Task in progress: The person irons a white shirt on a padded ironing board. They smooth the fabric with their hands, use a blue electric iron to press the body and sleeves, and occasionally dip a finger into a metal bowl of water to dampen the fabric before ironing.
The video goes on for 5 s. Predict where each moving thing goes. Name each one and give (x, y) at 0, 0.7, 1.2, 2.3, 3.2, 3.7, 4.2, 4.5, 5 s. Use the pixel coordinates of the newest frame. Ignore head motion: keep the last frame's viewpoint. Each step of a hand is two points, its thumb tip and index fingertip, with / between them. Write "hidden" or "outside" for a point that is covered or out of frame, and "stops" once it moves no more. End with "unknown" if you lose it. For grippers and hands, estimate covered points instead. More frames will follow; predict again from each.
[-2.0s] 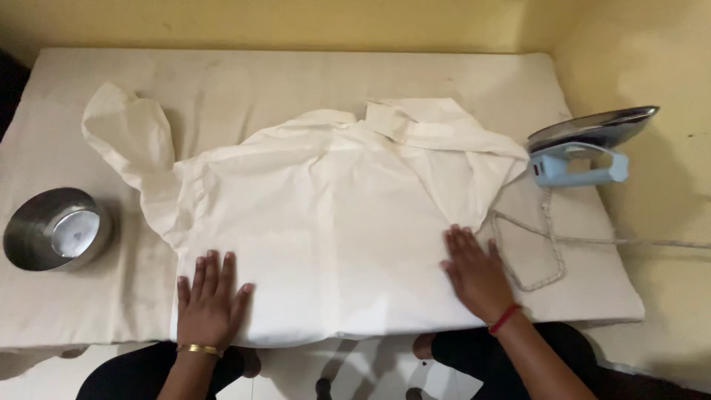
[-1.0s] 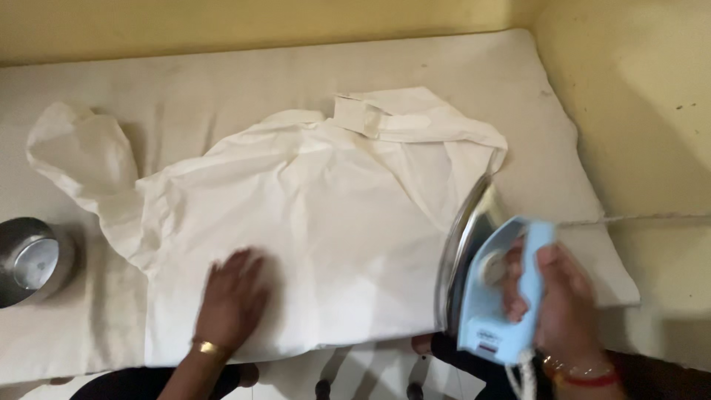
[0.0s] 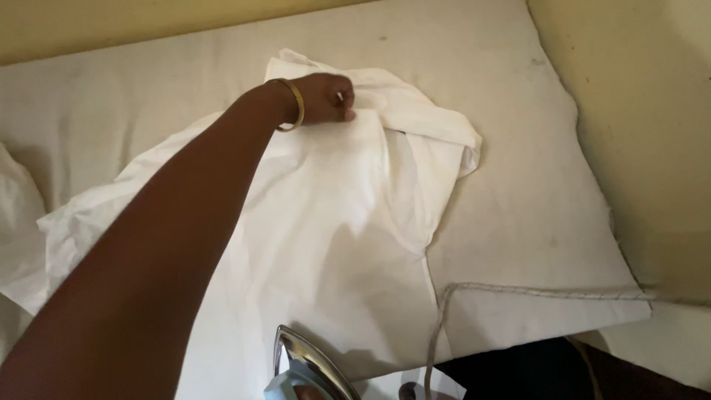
blue electric iron: (309, 380) (335, 340) (309, 390) (394, 388) outside outside (170, 290) (166, 355) (164, 265)
white shirt: (272, 239) (282, 238) (277, 253) (257, 251) (273, 252) (253, 247) (266, 243) (276, 241) (281, 237)
left hand: (352, 122)/(344, 113) (370, 86)/(381, 74) (354, 145)/(367, 127) (149, 296)/(100, 285) (161, 198)/(133, 162) (129, 170)/(116, 156) (118, 152)/(109, 146) (183, 170)/(168, 153) (158, 161)/(143, 158)
right hand: (296, 385)/(305, 351) (322, 317)/(318, 308) (298, 385)/(301, 357) (418, 372)/(407, 345) outside/(297, 395) outside/(218, 384) (166, 233)/(173, 249) (170, 300)/(178, 321) (140, 200)/(156, 226)

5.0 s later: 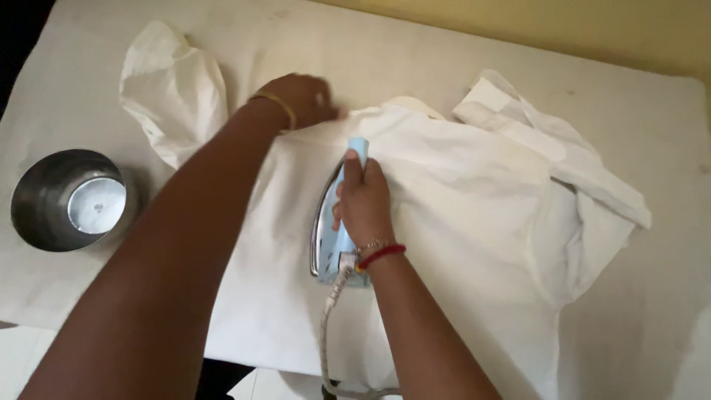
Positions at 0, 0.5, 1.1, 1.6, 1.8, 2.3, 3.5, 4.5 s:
blue electric iron: (342, 217) (336, 176) (318, 217) (307, 143) (306, 188) (303, 201) (297, 191) (291, 191)
white shirt: (405, 228) (403, 225) (388, 207) (384, 234) (428, 229) (411, 231) (414, 224) (422, 225)
left hand: (343, 117)/(325, 108) (296, 124)/(281, 113) (235, 114)/(214, 96) (253, 280)/(233, 291) (248, 262)/(238, 270) (238, 256)/(238, 257) (224, 249)/(230, 253) (253, 258)/(244, 265)
right hand: (349, 151)/(343, 178) (336, 108)/(343, 140) (324, 154)/(325, 180) (303, 63)/(306, 95) (310, 106)/(311, 136) (313, 130)/(313, 154) (288, 118)/(301, 138) (283, 126)/(298, 145)

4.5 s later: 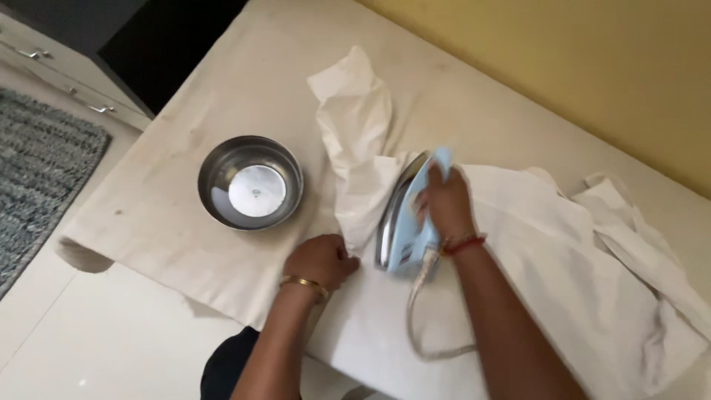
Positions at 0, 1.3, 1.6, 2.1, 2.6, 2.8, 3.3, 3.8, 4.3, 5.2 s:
blue electric iron: (411, 214) (446, 271) (453, 140) (448, 295) (435, 248) (433, 238) (444, 227) (447, 173) (448, 309) (420, 300)
white shirt: (505, 278) (518, 268) (487, 249) (505, 265) (503, 262) (487, 252) (492, 246) (473, 258) (511, 278) (499, 268)
left hand: (356, 260)/(342, 263) (359, 260)/(342, 262) (356, 257)/(342, 260) (367, 250)/(343, 253) (417, 171)/(412, 138) (411, 167)/(405, 152) (414, 150)/(401, 144) (430, 132)/(409, 137) (348, 278)/(335, 271) (341, 284)/(322, 285)
right hand: (431, 160)/(429, 178) (463, 224)/(457, 241) (471, 86)/(465, 108) (473, 241)/(464, 262) (456, 198)/(449, 216) (451, 189)/(444, 209) (462, 174)/(454, 197) (468, 116)/(460, 139) (472, 257)/(459, 273) (433, 249)/(426, 264)

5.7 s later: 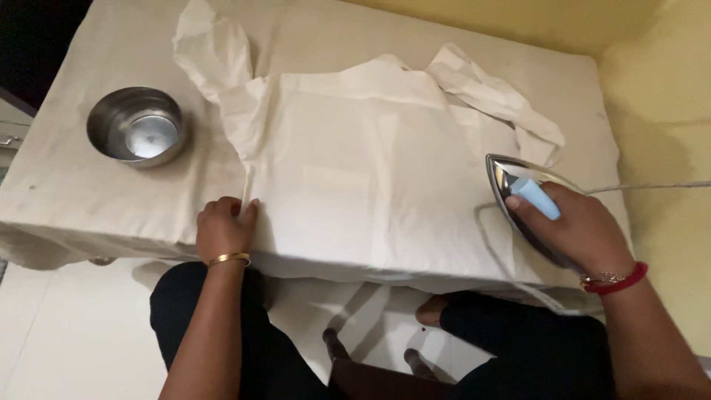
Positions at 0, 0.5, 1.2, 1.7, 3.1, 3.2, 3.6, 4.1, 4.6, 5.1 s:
blue electric iron: (533, 211) (435, 235) (462, 228) (423, 224) (445, 164) (443, 168) (457, 232) (481, 262) (456, 230) (468, 146)
left hand: (257, 202)/(241, 206) (237, 198)/(230, 208) (231, 197)/(227, 204) (356, 229)/(363, 202) (478, 88)/(472, 88) (473, 95)/(462, 93) (448, 127)/(455, 104) (446, 122)/(446, 109) (452, 110)/(443, 106) (434, 113)/(419, 106)
right hand: (513, 200)/(529, 202) (413, 220)/(426, 223) (443, 198)/(449, 207) (422, 189)/(431, 179) (449, 134)/(471, 118) (451, 138)/(470, 124) (449, 213)/(472, 188) (474, 251)/(499, 223) (449, 213)/(468, 186) (477, 112)/(496, 97)

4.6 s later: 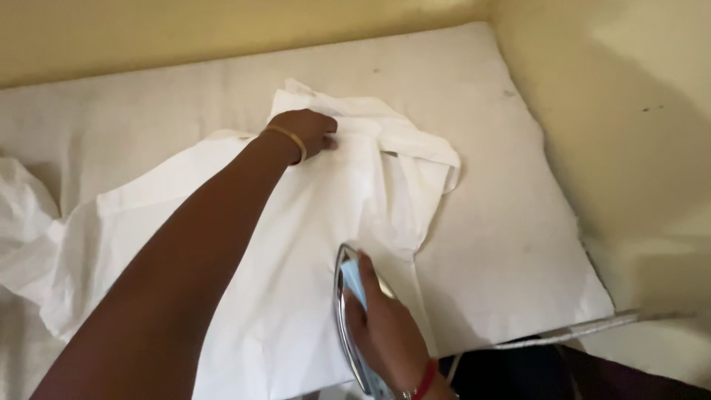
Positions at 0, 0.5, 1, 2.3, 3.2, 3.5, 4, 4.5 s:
blue electric iron: (362, 317) (355, 194) (359, 239) (321, 153) (299, 192) (301, 194) (322, 317) (281, 240)
white shirt: (267, 256) (260, 258) (270, 255) (259, 241) (248, 249) (248, 247) (254, 252) (237, 249)
left hand: (334, 145)/(325, 140) (315, 154)/(301, 147) (379, 71)/(374, 45) (183, 123)/(176, 136) (178, 122)/(170, 135) (174, 121)/(164, 138) (132, 159)/(121, 157) (144, 144)/(130, 149)
right hand: (347, 299)/(367, 248) (349, 153)/(370, 122) (353, 204)/(376, 167) (315, 103)/(325, 86) (294, 144)/(315, 121) (298, 149)/(314, 125) (317, 319)/(325, 279) (276, 239)/(262, 212)

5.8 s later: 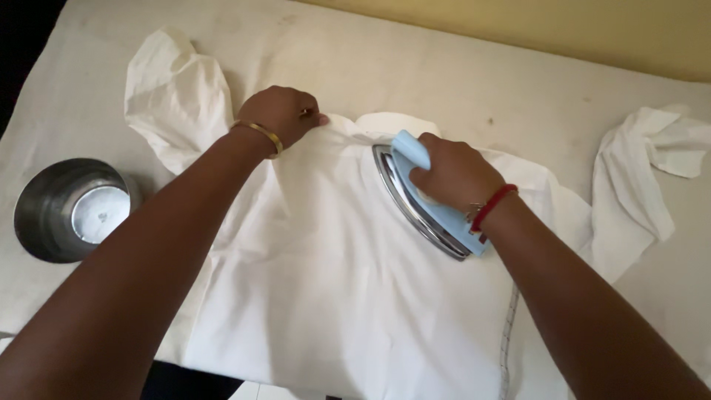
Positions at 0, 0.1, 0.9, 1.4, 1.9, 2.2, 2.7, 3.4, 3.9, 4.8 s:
blue electric iron: (428, 197) (413, 187) (431, 200) (396, 230) (406, 244) (396, 233) (471, 348) (457, 273) (454, 303) (537, 355)
white shirt: (378, 250) (379, 250) (376, 245) (376, 244) (375, 246) (372, 233) (379, 240) (383, 240) (386, 231) (403, 235)
left hand: (324, 119)/(309, 124) (325, 120)/(309, 123) (318, 117)/(304, 121) (323, 117)/(310, 115) (318, 119)/(308, 117) (308, 118)/(304, 113) (393, 143)/(402, 111) (510, 119)/(497, 115) (298, 301)/(300, 286) (249, 297)/(233, 295)
right hand: (412, 171)/(416, 154) (400, 162)/(403, 143) (424, 177)/(422, 163) (390, 212)/(399, 196) (399, 220)/(407, 207) (389, 209)/(396, 194) (487, 358)/(493, 325) (462, 234)/(491, 197) (463, 270)/(487, 237) (559, 319)/(583, 286)

